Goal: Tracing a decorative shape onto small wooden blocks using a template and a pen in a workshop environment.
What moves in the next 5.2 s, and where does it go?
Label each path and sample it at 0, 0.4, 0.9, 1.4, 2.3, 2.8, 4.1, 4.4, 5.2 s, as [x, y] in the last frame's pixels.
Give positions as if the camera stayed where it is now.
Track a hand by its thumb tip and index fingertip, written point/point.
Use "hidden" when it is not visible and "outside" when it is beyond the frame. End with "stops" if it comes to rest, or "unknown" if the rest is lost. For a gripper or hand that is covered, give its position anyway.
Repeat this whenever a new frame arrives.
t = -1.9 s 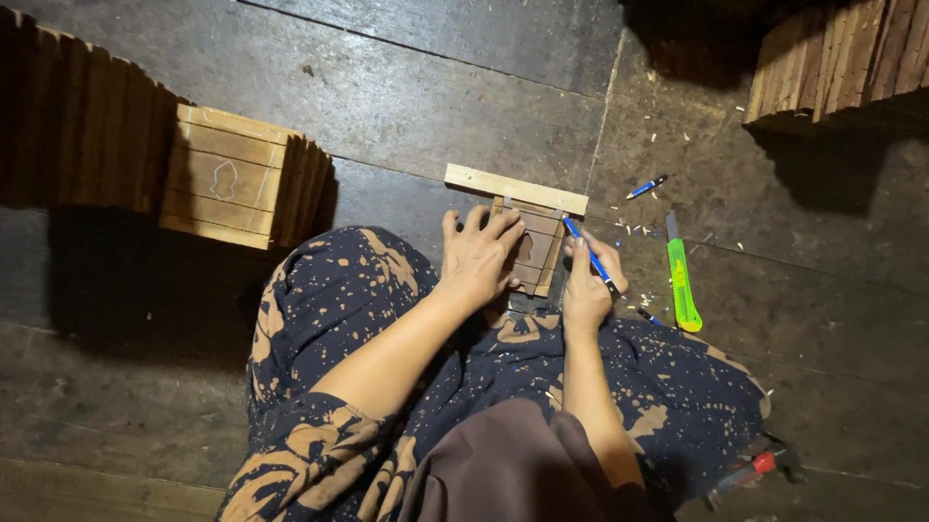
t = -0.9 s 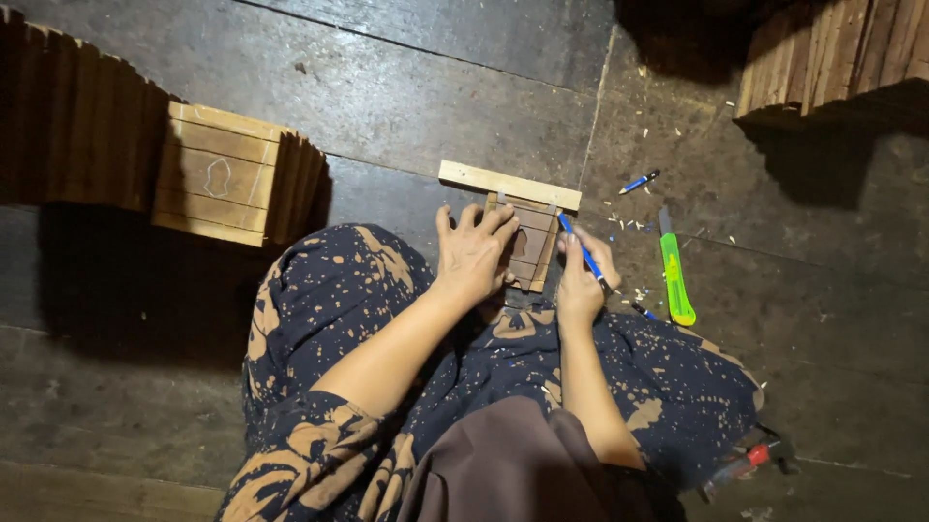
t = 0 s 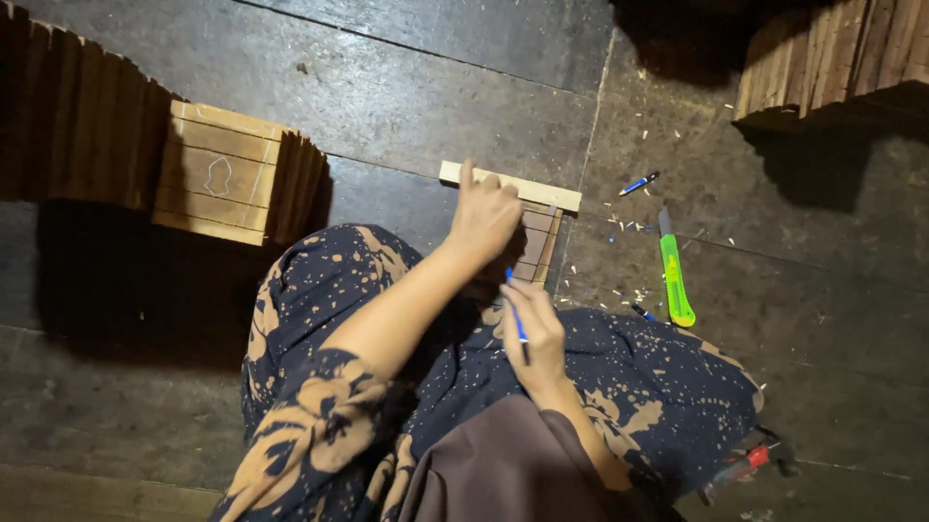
blue marking pen: [518, 316] [507, 309] [494, 301] [481, 293] [541, 327] [569, 234] [561, 196] [568, 197] [592, 230]
left hand: [512, 209]/[513, 210] [526, 184]/[542, 132] [525, 191]/[545, 120] [520, 198]/[543, 120] [505, 221]/[532, 159] [482, 259]/[507, 217] [484, 262]/[505, 215] [485, 258]/[506, 215] [488, 248]/[505, 214]
right hand: [509, 303]/[502, 288] [495, 256]/[492, 257] [493, 255]/[494, 228] [492, 279]/[489, 280] [525, 314]/[520, 305] [550, 222]/[557, 214] [539, 198]/[537, 190] [546, 200]/[543, 191] [566, 220]/[569, 219]

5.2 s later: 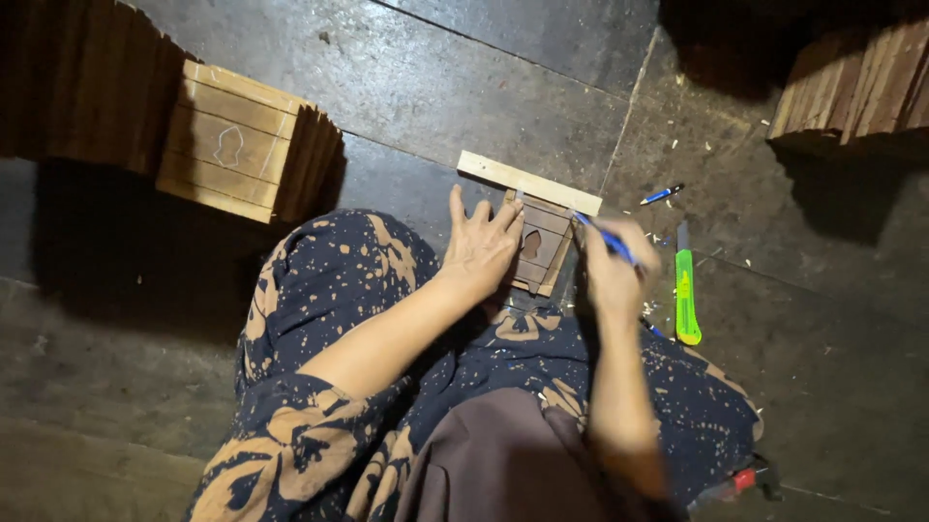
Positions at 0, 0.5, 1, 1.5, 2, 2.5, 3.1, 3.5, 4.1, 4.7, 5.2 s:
blue marking pen: [610, 242] [556, 283] [551, 283] [563, 274] [564, 283] [570, 255] [534, 286] [531, 274] [532, 267] [530, 269] [541, 235]
right hand: [584, 229]/[587, 229] [544, 259]/[543, 260] [539, 264]/[535, 262] [543, 260]/[542, 257] [543, 268]/[542, 265] [548, 259]/[548, 255] [532, 274]/[528, 259] [520, 266]/[520, 261] [516, 266]/[512, 273] [514, 274]/[511, 279] [527, 237]/[530, 234]

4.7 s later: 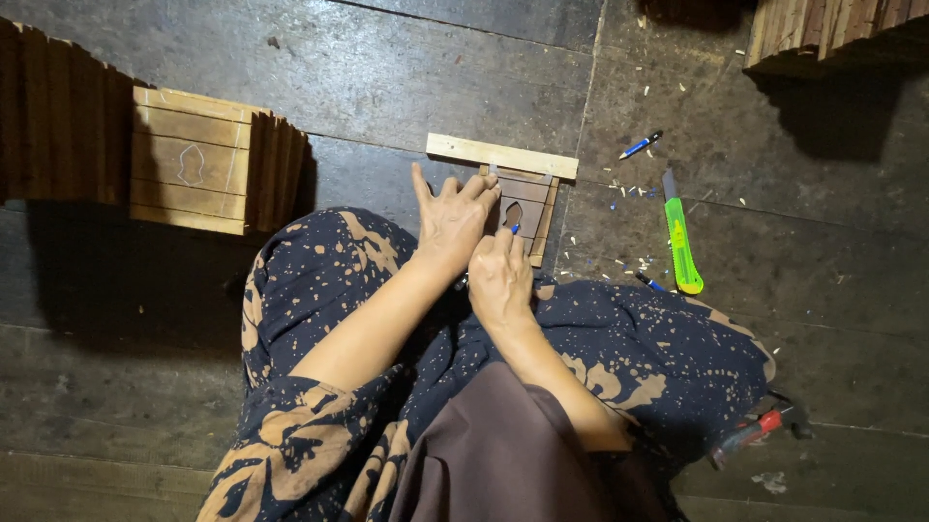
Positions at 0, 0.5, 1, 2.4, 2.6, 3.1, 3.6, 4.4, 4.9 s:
blue marking pen: [509, 244] [517, 208] [523, 175] [511, 310] [506, 307] [510, 319] [513, 308] [563, 266] [568, 256]
brown template with decorative cutout: [514, 216] [514, 216] [514, 216] [514, 216] [514, 216] [514, 216] [514, 216] [581, 238] [593, 240]
left hand: [480, 210]/[494, 192] [478, 227]/[493, 196] [483, 238]/[492, 189] [484, 240]/[490, 191] [486, 239]/[491, 188] [485, 242]/[490, 192] [483, 239]/[491, 192] [468, 202]/[475, 187] [547, 254]/[513, 187]
right hand: [494, 252]/[491, 257] [504, 213]/[508, 209] [514, 190]/[518, 198] [500, 290]/[493, 282] [495, 288]/[487, 281] [498, 297]/[488, 289] [512, 289]/[503, 282] [546, 272]/[568, 256] [564, 267]/[583, 248]

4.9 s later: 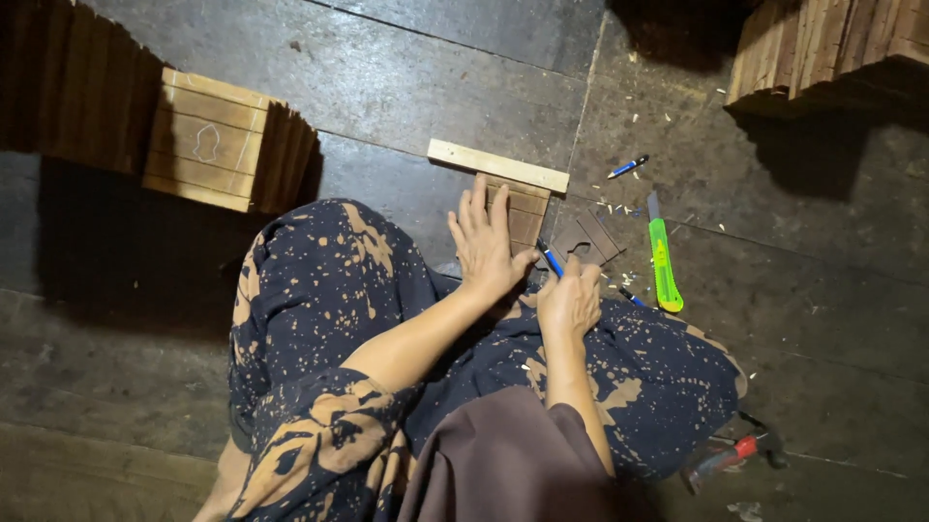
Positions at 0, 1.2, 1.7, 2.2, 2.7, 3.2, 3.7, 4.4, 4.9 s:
blue marking pen: [556, 265] [561, 264] [559, 264] [554, 267] [852, 113] outside [692, 238] [506, 272] [511, 267]
grooved square wooden block: [507, 222] [195, 138] [189, 131] [196, 136] stops
grooved square wooden block: hidden hidden hidden hidden outside outside [672, 176] [492, 231] [499, 225]
left hand: [536, 257]/[507, 190] [273, 191]/[219, 104] [245, 178]/[217, 111] [300, 170]/[249, 113] [499, 253]/[509, 221] [490, 213]/[489, 189] [499, 212]/[493, 191] [477, 225]/[465, 190] [488, 254]/[477, 181]
right hand: [552, 276]/[571, 259] [556, 273]/[576, 255] [556, 272]/[577, 253] [549, 270]/[574, 253] [802, 102]/[892, 94] [874, 48]/outside [634, 222]/[687, 212] [486, 285]/[517, 254] [496, 276]/[527, 250]

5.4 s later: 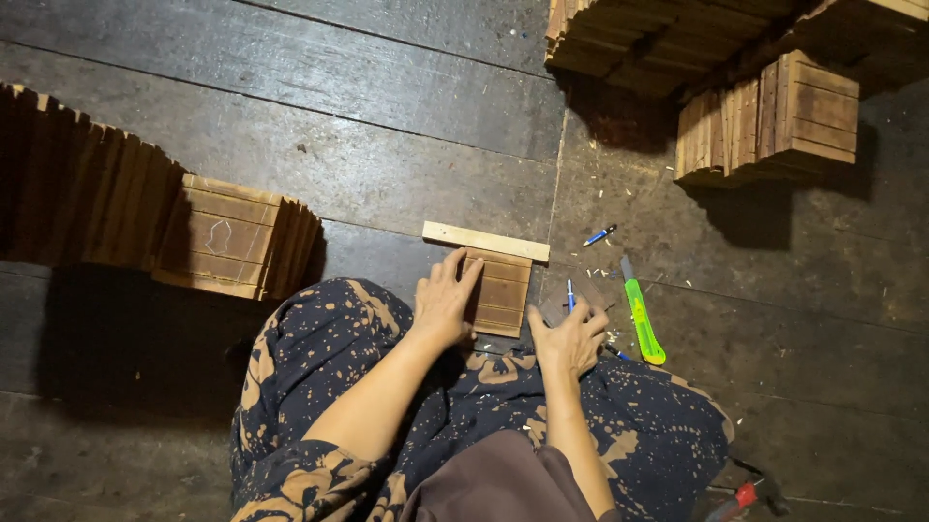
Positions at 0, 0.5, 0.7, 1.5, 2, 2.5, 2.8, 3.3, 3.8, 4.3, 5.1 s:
blue marking pen: [572, 304] [580, 308] [574, 307] [513, 312] [519, 320] [514, 317] [503, 313] stops
brown template with decorative cutout: [575, 303] [580, 298] [579, 299] [510, 296] [504, 295] stops
right hand: [532, 315]/[577, 304] [544, 322]/[581, 310] [549, 324]/[575, 315] [489, 332]/[514, 312] [502, 345]/[520, 309] [497, 336]/[515, 298] [496, 335]/[504, 304] stops

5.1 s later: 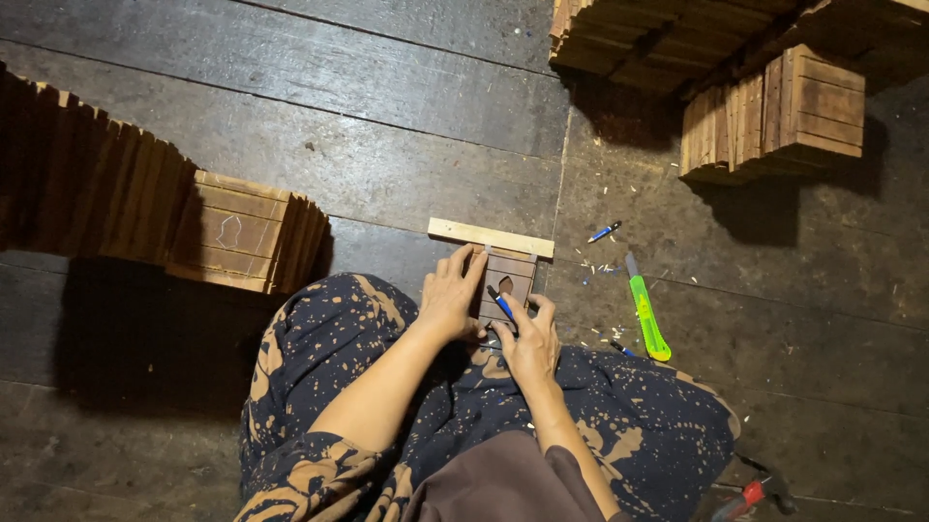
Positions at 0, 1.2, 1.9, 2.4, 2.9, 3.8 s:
blue marking pen: [505, 309] [503, 310] [509, 310] [510, 309] [555, 310] [576, 322]
left hand: [482, 338]/[484, 255] [473, 334]/[473, 251] [491, 328]/[494, 260] [487, 324]/[494, 272] [495, 319]/[499, 272] [495, 319]/[497, 273]
right hand: [495, 326]/[505, 299] [497, 325]/[503, 300] [497, 326]/[515, 287] [494, 326]/[518, 288] [540, 314]/[557, 297] [579, 303]/[558, 300]

